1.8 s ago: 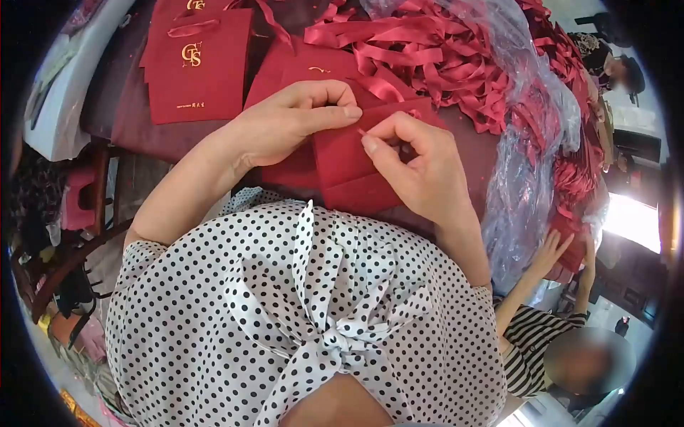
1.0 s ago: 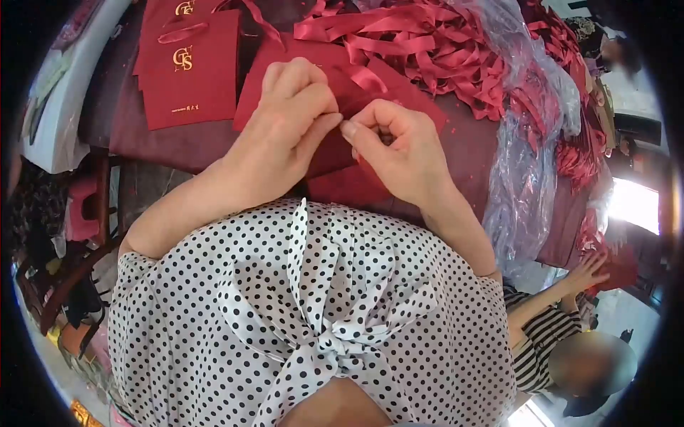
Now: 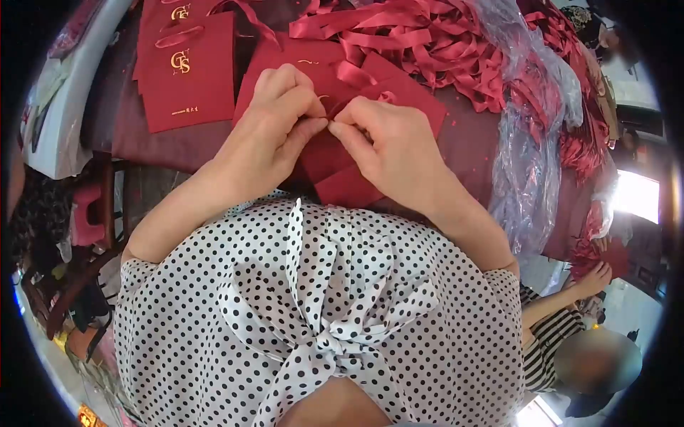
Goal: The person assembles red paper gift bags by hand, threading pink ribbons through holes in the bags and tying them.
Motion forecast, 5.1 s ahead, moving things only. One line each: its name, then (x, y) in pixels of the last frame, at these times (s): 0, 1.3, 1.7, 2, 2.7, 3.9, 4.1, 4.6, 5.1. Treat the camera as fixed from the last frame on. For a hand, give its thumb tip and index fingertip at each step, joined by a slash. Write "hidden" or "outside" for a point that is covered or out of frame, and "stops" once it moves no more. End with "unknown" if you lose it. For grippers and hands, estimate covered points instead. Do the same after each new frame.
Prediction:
red paper gift bag with gold logo: (353, 155) (360, 162) (358, 161) (366, 152) (444, 109) (392, 118) (372, 118) (360, 128) (352, 134)
pink satin ribbon: (358, 101) (371, 100) (373, 105) (349, 117) (420, 5) hidden hidden hidden hidden
pink satin ribbon: hidden hidden hidden hidden hidden hidden (508, 78) (405, 81) (382, 82)
left hand: (316, 123)/(312, 115) (342, 150)/(325, 148) (353, 150)/(339, 154) (337, 122)/(325, 116) outside/(314, 3) (375, 61)/(368, 55) (355, 66)/(350, 66) (366, 78)/(357, 75) (369, 86)/(358, 83)
right hand: (337, 129)/(346, 127) (350, 158)/(360, 137) (362, 155)/(370, 142) (366, 166)/(377, 152) (468, 99)/(471, 98) (489, 58)/(498, 74) (494, 64)/(500, 72) (412, 91)/(411, 81) (404, 107)/(397, 97)

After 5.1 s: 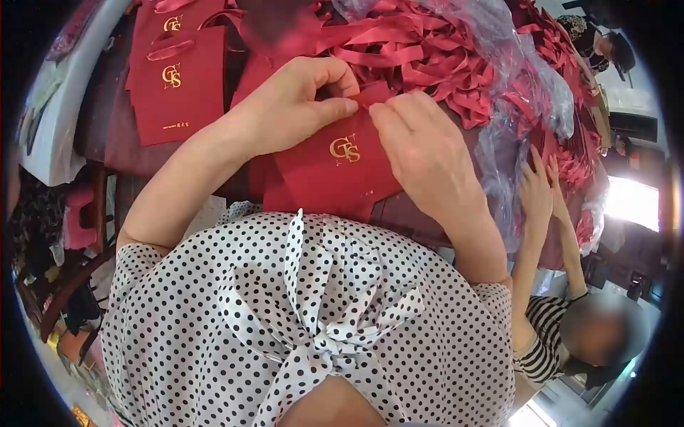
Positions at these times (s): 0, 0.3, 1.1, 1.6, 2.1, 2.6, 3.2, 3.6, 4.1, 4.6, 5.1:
red paper gift bag with gold logo: (340, 158) (342, 165) (347, 174) (326, 170) (308, 178) (345, 157) (421, 188) (362, 184) (355, 160) (362, 175) (358, 177)
pink satin ribbon: (372, 107) (368, 114) (373, 125) (357, 104) (348, 138) (467, 169) (599, 239) (476, 182) (381, 130) (375, 138) (367, 127)
left hand: (359, 111)/(348, 107) (352, 116)/(345, 109) (347, 130)/(349, 129) (298, 76)/(297, 71) (304, 133)/(296, 114) (301, 111)/(280, 110) (351, 149)/(337, 135) (334, 159)/(318, 141) (351, 133)/(336, 124) (353, 123)/(349, 132) (350, 129)/(337, 132)
right hand: (392, 132)/(386, 123) (382, 128)/(378, 123) (377, 140)/(376, 121) (397, 152)/(403, 135) (390, 134)/(396, 123) (443, 180)/(455, 168) (510, 296)/(525, 247) (585, 245)/(584, 230) (404, 131)/(403, 123) (377, 145)/(380, 137) (368, 142)/(376, 139)

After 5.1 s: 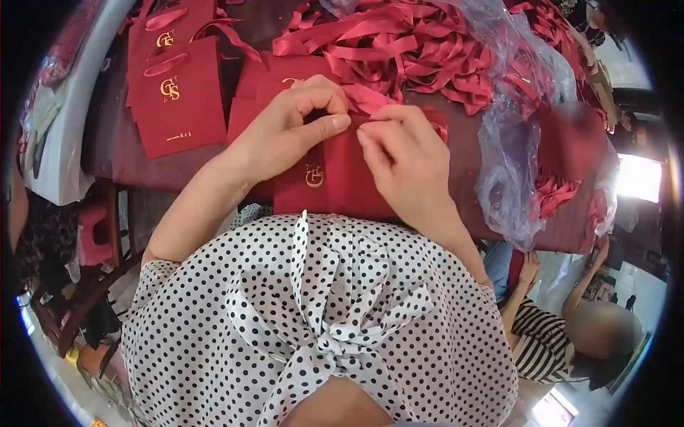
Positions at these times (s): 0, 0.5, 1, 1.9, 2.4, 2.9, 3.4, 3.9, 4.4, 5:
red paper gift bag with gold logo: (361, 171) (347, 190) (387, 185) (396, 199) (410, 199) (172, 121) (202, 57) (185, 79) stops
red paper gift bag with gold logo: (302, 184) (302, 184) (302, 184) (302, 184) (302, 184) (302, 184) (334, 160) (326, 174) (360, 176) (352, 132)
pink satin ribbon: (366, 120) (366, 135) (405, 119) (373, 140) (380, 147) (147, 81) (177, 17) (172, 41) stops
left hand: (349, 123)/(337, 128) (343, 122)/(343, 128) (363, 150)/(380, 141) (376, 234)/(391, 164) (350, 192)/(322, 183) (141, 81)/(100, 83) (215, 77)/(182, 27) (186, 92)/(175, 71) (338, 156)/(351, 141) (310, 125)/(296, 110)
right hand: (369, 135)/(376, 132) (371, 164)/(377, 156) (400, 174)/(410, 158) (397, 206)/(403, 185) (459, 41)/(450, 47) (450, 99)/(437, 105) (358, 163)/(376, 110) (383, 159)/(386, 128) (384, 170)/(389, 138) (430, 153)/(443, 139)

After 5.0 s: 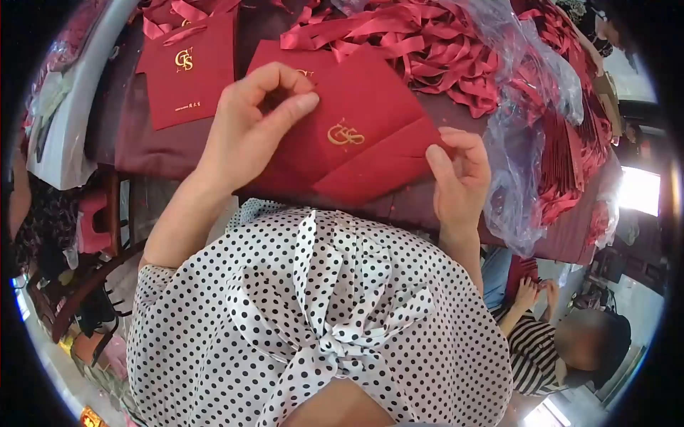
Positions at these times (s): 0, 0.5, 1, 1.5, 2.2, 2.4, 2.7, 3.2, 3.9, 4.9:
red paper gift bag with gold logo: (353, 128) (344, 172) (347, 155) (334, 153) (318, 168) (302, 174) (299, 183) (330, 173) (331, 165) (360, 180)
pink satin ribbon: hidden hidden (430, 81) (387, 98) (376, 95) (371, 103) (368, 110) (356, 111) (445, 191) (455, 186)
left hand: (311, 120)/(298, 104) (346, 133)/(334, 127) (344, 105)/(335, 102) (347, 110)/(344, 106) (337, 123)/(334, 118) (331, 121)/(340, 121) (338, 142)/(339, 139) (324, 93)/(315, 110) (302, 149)/(288, 133) (337, 130)/(329, 139)
right hand: (432, 153)/(445, 139) (414, 154)/(418, 151) (423, 105)/(425, 95) (386, 125)/(383, 111) (355, 127)/(361, 114) (358, 139)/(361, 121) (364, 151)/(370, 130) (383, 159)/(392, 136) (478, 238)/(497, 214) (630, 265)/(609, 227)

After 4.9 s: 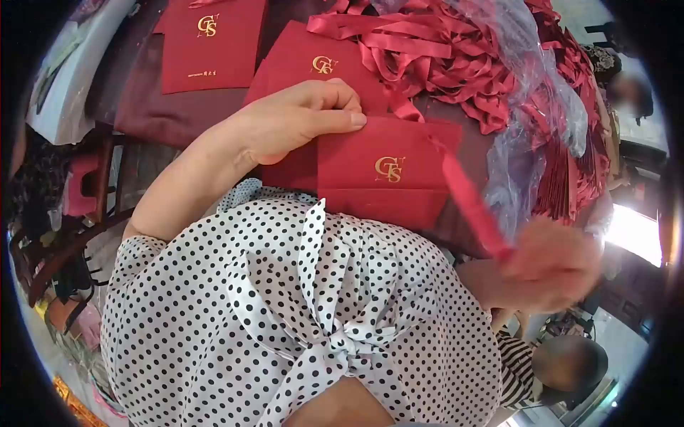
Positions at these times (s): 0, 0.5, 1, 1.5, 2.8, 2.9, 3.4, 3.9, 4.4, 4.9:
red paper gift bag with gold logo: (385, 171) (367, 172) (358, 172) (356, 171) (345, 192) (348, 192) (397, 200) (393, 168) (384, 131) (365, 137)
pink satin ribbon: (465, 192) (388, 167) (366, 139) (353, 130) (357, 156) (370, 154) (433, 159) hidden hidden hidden
pink satin ribbon: hidden hidden hidden hidden hidden hidden hidden hidden (460, 71) (415, 94)
left hand: (361, 120)/(350, 127) (353, 125)/(342, 136) (355, 131)/(345, 128) (343, 118)/(336, 124) (335, 144)/(341, 137) (336, 146)/(342, 139) (354, 48)/(342, 51) (409, 103)/(399, 81) (374, 61)/(357, 65) (364, 86)/(364, 88)
right hand: (620, 285)/(603, 248) (385, 151)/(385, 142) (379, 148)/(384, 145) (362, 145)/(369, 142) (358, 164)/(367, 151) (363, 166)/(372, 152) (374, 251)/(433, 207) (464, 98)/(423, 82) (458, 73)/(456, 63) (442, 103)/(438, 92)

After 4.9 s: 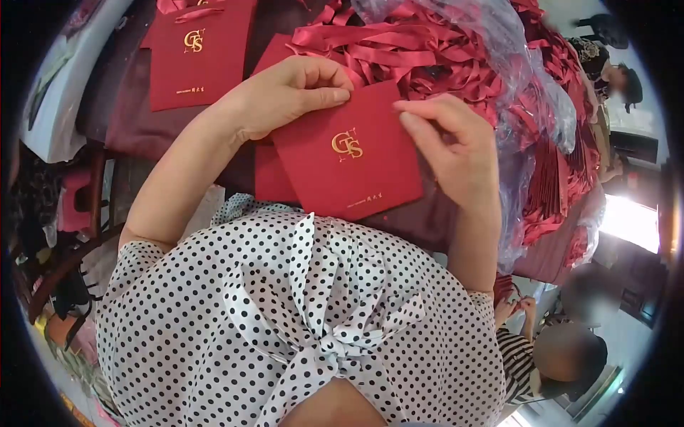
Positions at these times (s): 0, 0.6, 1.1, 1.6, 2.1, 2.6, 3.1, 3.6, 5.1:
red paper gift bag with gold logo: (198, 56) (198, 56) (198, 56) (198, 56) (198, 56) (198, 56) (198, 56) (198, 56) (345, 177)
red paper gift bag with gold logo: (351, 152) (338, 161) (336, 177) (337, 177) (336, 188) (344, 182) (350, 185) (344, 180) (352, 181)
pink satin ribbon: (398, 107) (364, 108) (362, 131) (371, 127) (381, 152) (394, 142) (398, 149) (388, 138) (366, 130)
left hand: (348, 101)/(348, 103) (347, 120)/(341, 113) (348, 142)/(348, 140) (350, 138)/(352, 139) (361, 146)/(363, 142) (366, 143)/(355, 145) (360, 170)/(364, 148) (353, 156)/(358, 146) (320, 121)/(315, 88)
right hand: (425, 114)/(420, 104) (370, 118)/(373, 111) (361, 147)/(374, 126) (376, 145)/(390, 116) (380, 161)/(393, 141) (395, 151)/(407, 139) (406, 154)/(411, 152) (397, 144)/(399, 137) (395, 155)/(399, 132)

